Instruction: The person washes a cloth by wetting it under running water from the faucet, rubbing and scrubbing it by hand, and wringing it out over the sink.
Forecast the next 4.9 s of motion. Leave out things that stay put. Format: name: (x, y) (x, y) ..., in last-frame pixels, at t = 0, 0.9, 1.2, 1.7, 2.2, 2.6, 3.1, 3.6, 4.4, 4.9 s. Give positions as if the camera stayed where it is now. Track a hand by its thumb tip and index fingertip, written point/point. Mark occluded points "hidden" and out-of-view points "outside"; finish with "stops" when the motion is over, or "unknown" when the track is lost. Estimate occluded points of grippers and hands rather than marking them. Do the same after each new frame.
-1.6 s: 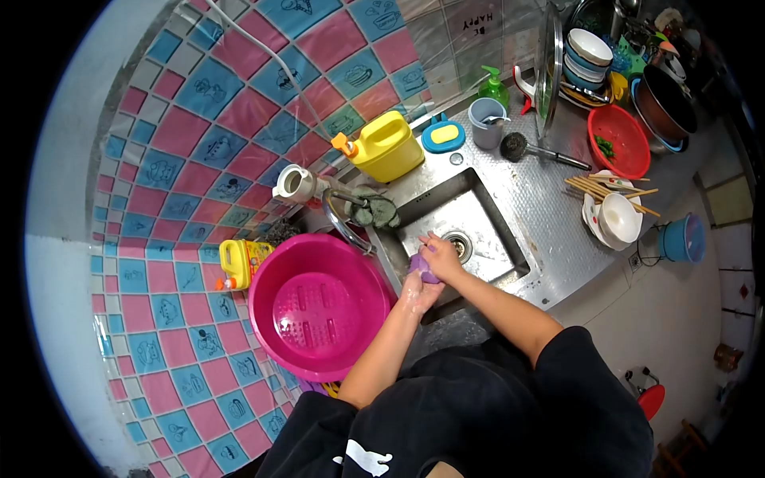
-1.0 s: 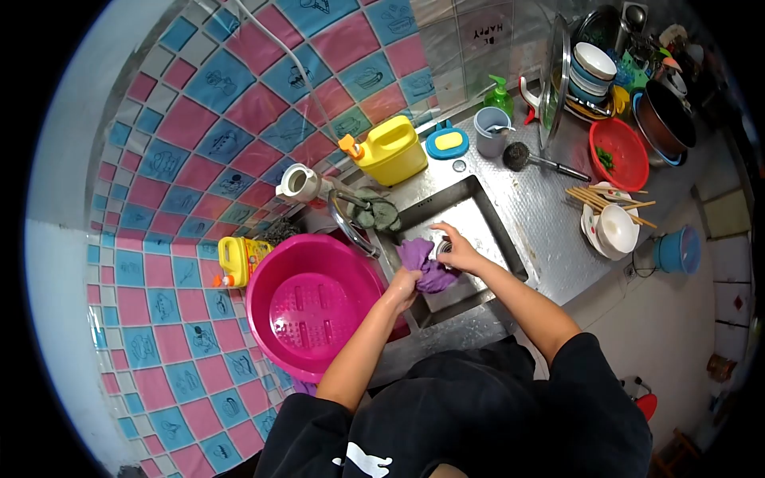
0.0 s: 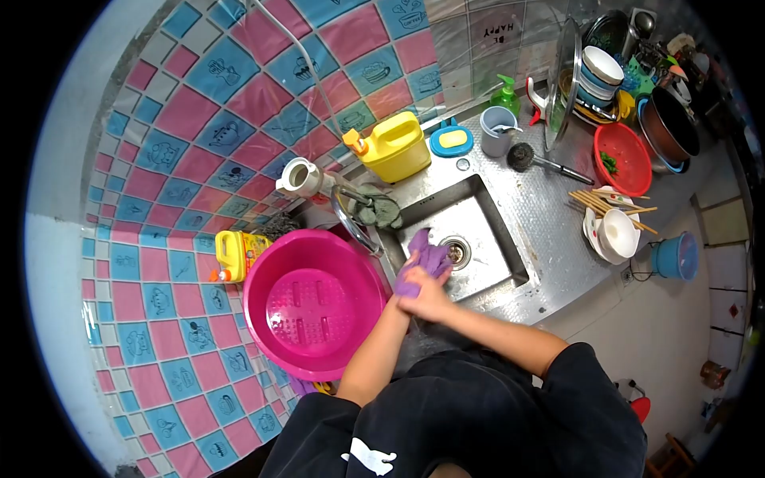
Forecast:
purple cloth: (424, 261) (434, 264) (435, 273) (437, 279) (428, 258) (429, 270) (420, 266) (426, 271) (421, 276) (421, 280)
left hand: (414, 252)/(438, 253) (408, 239)/(431, 241) (412, 249)/(421, 252) (428, 255)/(446, 255) (402, 254)/(407, 255) (404, 253)/(401, 251) (421, 266)/(433, 260) (426, 271)/(435, 260) (400, 242)/(429, 251) (413, 242)/(426, 250)
right hand: (400, 298)/(403, 283) (445, 243)/(442, 244) (446, 250)/(447, 254) (439, 230)/(442, 244) (451, 245)/(447, 244) (431, 263)/(437, 253) (412, 269)/(417, 264) (430, 246)/(435, 240) (424, 285)/(419, 265) (415, 273)/(418, 264)

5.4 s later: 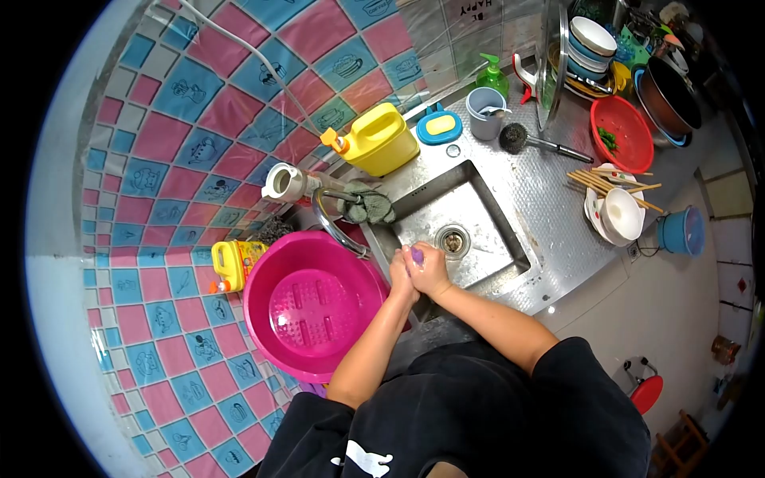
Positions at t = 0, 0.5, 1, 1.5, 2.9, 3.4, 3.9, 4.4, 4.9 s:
purple cloth: (416, 256) (435, 255) (418, 256) (411, 255) (409, 254) (411, 263) (423, 282) (424, 272) (423, 275)
left hand: (395, 247)/(413, 251) (380, 242)/(373, 239) (346, 218)/(350, 221) (356, 227)/(363, 232) (395, 237)/(415, 236) (401, 253)/(417, 253) (407, 258)/(418, 257) (406, 262)/(416, 262) (408, 264)/(412, 273)
right hand: (405, 251)/(412, 258) (458, 229)/(429, 235) (441, 236)/(412, 236) (426, 243)/(408, 238) (409, 271)/(408, 256) (399, 267)/(403, 260) (406, 258)/(410, 260) (427, 249)/(425, 242) (420, 264)/(413, 261)

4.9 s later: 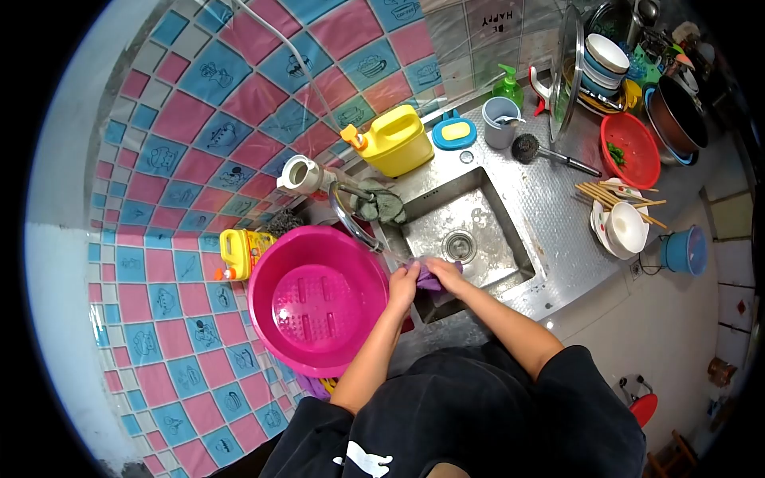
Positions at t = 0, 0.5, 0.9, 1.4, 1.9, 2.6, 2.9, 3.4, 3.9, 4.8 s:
purple cloth: (430, 276) (427, 280) (431, 281) (427, 277) (421, 261) (424, 266) (417, 266) (418, 263) (429, 271) (426, 270)
left hand: (417, 264)/(419, 273) (416, 254)/(426, 257) (423, 254)/(432, 261) (423, 265)/(425, 264) (421, 256)/(430, 255) (414, 253)/(427, 249) (408, 254)/(424, 253) (414, 255)/(428, 256) (420, 263)/(423, 261) (419, 264)/(422, 260)
right hand: (427, 265)/(421, 261) (422, 255)/(428, 257) (431, 246)/(440, 250) (437, 273)/(429, 266) (409, 275)/(410, 265) (420, 256)/(418, 254) (411, 269)/(415, 263) (409, 268)/(412, 261) (426, 255)/(428, 257) (417, 263)/(411, 250)

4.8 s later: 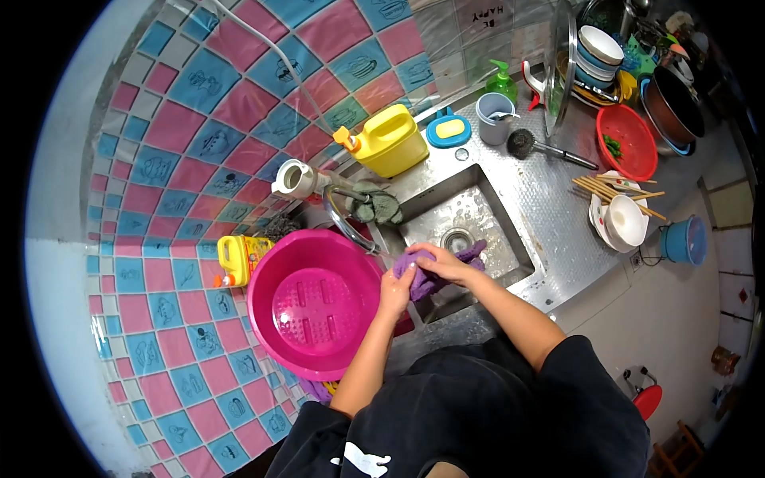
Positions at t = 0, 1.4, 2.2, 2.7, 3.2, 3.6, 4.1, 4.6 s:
purple cloth: (424, 270) (426, 263) (413, 259) (424, 259) (426, 267) (416, 271) (425, 276) (425, 274)
left hand: (416, 265)/(419, 260) (411, 251)/(430, 252) (404, 257)/(423, 255) (412, 255)/(421, 258) (399, 261)/(393, 267) (389, 266)/(391, 267) (413, 255)/(427, 258) (418, 258)/(430, 260)
right hand: (414, 263)/(408, 250) (418, 249)/(429, 244) (403, 263)/(407, 255) (418, 257)/(424, 255) (436, 286)/(438, 262) (438, 255)/(440, 249) (403, 303)/(405, 285) (413, 251)/(406, 247)

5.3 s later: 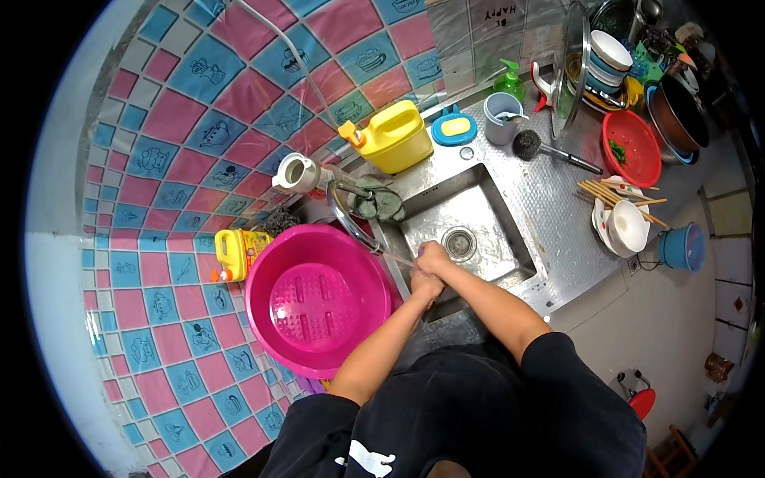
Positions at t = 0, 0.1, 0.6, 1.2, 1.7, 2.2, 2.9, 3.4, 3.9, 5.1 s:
purple cloth: (422, 253) (422, 253) (430, 273) (438, 276) (428, 265) (434, 270) (412, 271) (426, 281) (418, 264) (419, 270)
left hand: (445, 278)/(437, 276) (444, 271)/(436, 271) (431, 265)/(427, 260) (438, 279)/(433, 283) (411, 263)/(432, 265) (424, 268)/(441, 264) (399, 253)/(426, 249) (411, 255)/(426, 255) (391, 237)/(376, 232) (406, 251)/(426, 254)
right hand: (416, 260)/(418, 255) (420, 260)/(421, 255) (424, 249)/(427, 257) (443, 255)/(440, 259) (407, 268)/(412, 274) (434, 243)/(434, 249) (411, 278)/(409, 261) (414, 256)/(418, 256) (428, 239)/(425, 245) (406, 277)/(413, 268)

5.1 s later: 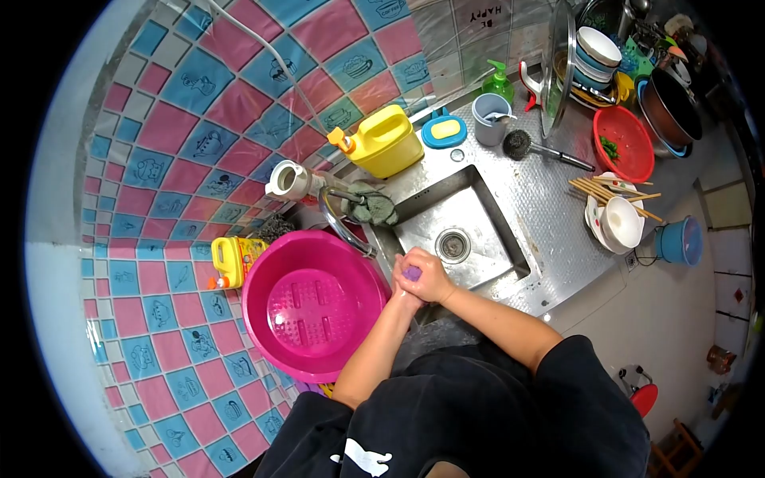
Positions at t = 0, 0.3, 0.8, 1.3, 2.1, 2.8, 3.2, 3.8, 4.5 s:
purple cloth: (411, 272) (420, 265) (424, 267) (434, 283) (432, 266) (453, 256) (447, 266) (450, 254) (442, 283)
left hand: (398, 254)/(418, 257) (409, 256)/(421, 259) (428, 269)/(425, 268) (411, 272)/(418, 269) (383, 260)/(396, 254) (384, 258)/(389, 261) (390, 257)/(397, 263) (394, 256)/(399, 259) (423, 287)/(441, 273)
right hand: (398, 280)/(405, 270) (410, 265)/(415, 265) (435, 249)/(435, 252) (451, 263)/(452, 254) (462, 260)/(455, 256) (495, 240)/(504, 227) (492, 240)/(498, 239) (498, 249)/(499, 243) (463, 266)/(458, 251)

